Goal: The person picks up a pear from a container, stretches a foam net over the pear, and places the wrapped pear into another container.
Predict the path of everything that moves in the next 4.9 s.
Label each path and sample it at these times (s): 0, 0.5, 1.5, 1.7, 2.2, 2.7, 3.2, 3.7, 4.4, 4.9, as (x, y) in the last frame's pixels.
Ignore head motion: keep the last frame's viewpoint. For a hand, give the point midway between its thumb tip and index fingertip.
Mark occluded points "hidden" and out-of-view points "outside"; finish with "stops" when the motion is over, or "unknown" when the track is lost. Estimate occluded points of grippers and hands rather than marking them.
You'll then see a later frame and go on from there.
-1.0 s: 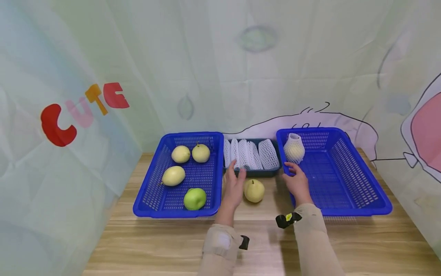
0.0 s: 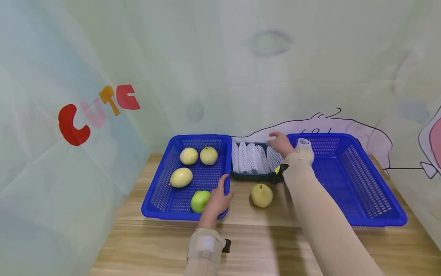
white foam net: (274, 158) (271, 154) (262, 155) (254, 162) (255, 171) (257, 175) (262, 173) (263, 181) (262, 188) (262, 191)
left hand: (222, 182) (223, 183) (226, 172) (234, 168) (235, 170) (237, 167) (244, 178) (245, 188) stops
right hand: (261, 142) (258, 157) (259, 151) (253, 163) (255, 169) (263, 164) (265, 178) (265, 185) (259, 190) (262, 186)

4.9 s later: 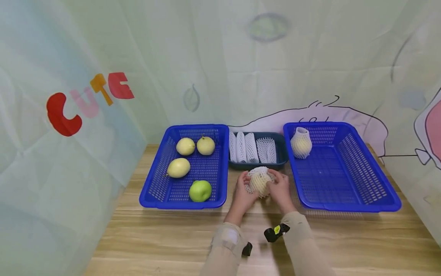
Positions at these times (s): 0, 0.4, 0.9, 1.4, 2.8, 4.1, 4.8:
yellow pear: (260, 185) (261, 185) (260, 186) (261, 184) (254, 182) (259, 168) (330, 122)
white foam net: (260, 181) (261, 182) (260, 184) (261, 184) (254, 179) (259, 166) (333, 119)
left hand: (244, 180) (243, 180) (247, 183) (251, 184) (244, 182) (246, 170) (223, 175)
right hand: (260, 176) (263, 176) (260, 178) (263, 179) (251, 180) (254, 163) (319, 118)

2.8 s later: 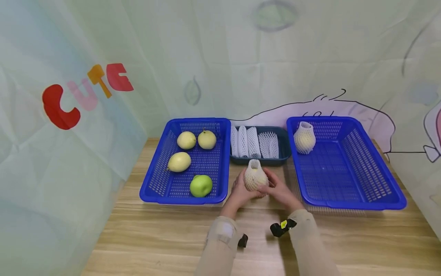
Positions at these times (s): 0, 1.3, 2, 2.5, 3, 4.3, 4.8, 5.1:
yellow pear: (256, 179) (261, 164) (336, 117) (329, 140) stops
white foam net: (256, 176) (261, 162) (339, 115) (330, 137) stops
left hand: (245, 178) (248, 166) (224, 171) (222, 172) (222, 173) (220, 170) unknown
right hand: (252, 176) (255, 159) (324, 114) (322, 137) (319, 141) (320, 135) (287, 164) (287, 165)

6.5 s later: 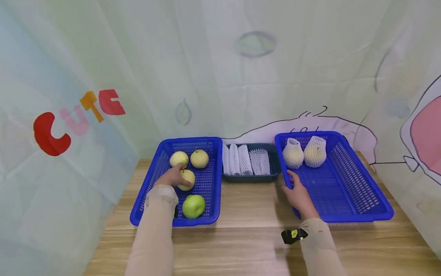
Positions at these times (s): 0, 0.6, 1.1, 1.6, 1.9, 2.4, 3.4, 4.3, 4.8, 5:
yellow pear: (186, 179) (210, 149) (232, 166) (254, 187) (253, 191) (254, 193) stops
white foam net: (259, 162) (259, 162) (259, 162) (259, 162) (259, 162) (259, 162) (259, 162) (256, 153) (245, 161) (246, 166)
left hand: (182, 172) (202, 147) (224, 163) (244, 183) (246, 189) (245, 189) (213, 183) (213, 182) (229, 169) (232, 170)

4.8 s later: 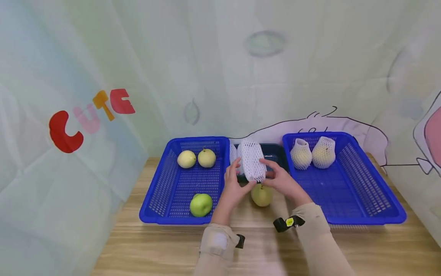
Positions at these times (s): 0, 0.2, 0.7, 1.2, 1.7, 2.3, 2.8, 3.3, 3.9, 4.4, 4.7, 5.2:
white foam net: (253, 161) (253, 165) (253, 171) (254, 175) (245, 180) (256, 180) (259, 185) (261, 181) (261, 188) stops
left hand: (237, 169) (240, 169) (233, 172) (232, 170) (231, 167) (237, 170) (237, 181) (243, 178) (244, 189) (247, 195) (248, 193) (251, 196)
right hand: (252, 169) (250, 173) (258, 167) (262, 166) (248, 175) (261, 168) (262, 182) (261, 185) (261, 192) (265, 188) (265, 188) (262, 193)

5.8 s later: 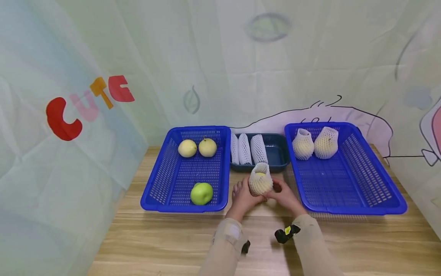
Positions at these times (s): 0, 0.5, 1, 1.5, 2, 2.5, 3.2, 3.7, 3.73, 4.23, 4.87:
yellow pear: (260, 182) (262, 184) (264, 175) (312, 132) (312, 156) (307, 165) stops
white foam net: (260, 179) (262, 182) (264, 172) (312, 131) (312, 156) (307, 164) stops
left hand: (249, 185) (249, 184) (250, 177) (237, 168) (219, 176) stops
right hand: (259, 185) (255, 182) (257, 172) (300, 136) (299, 158) (300, 164) (300, 163) (302, 164) (302, 163) (302, 162) (287, 175)

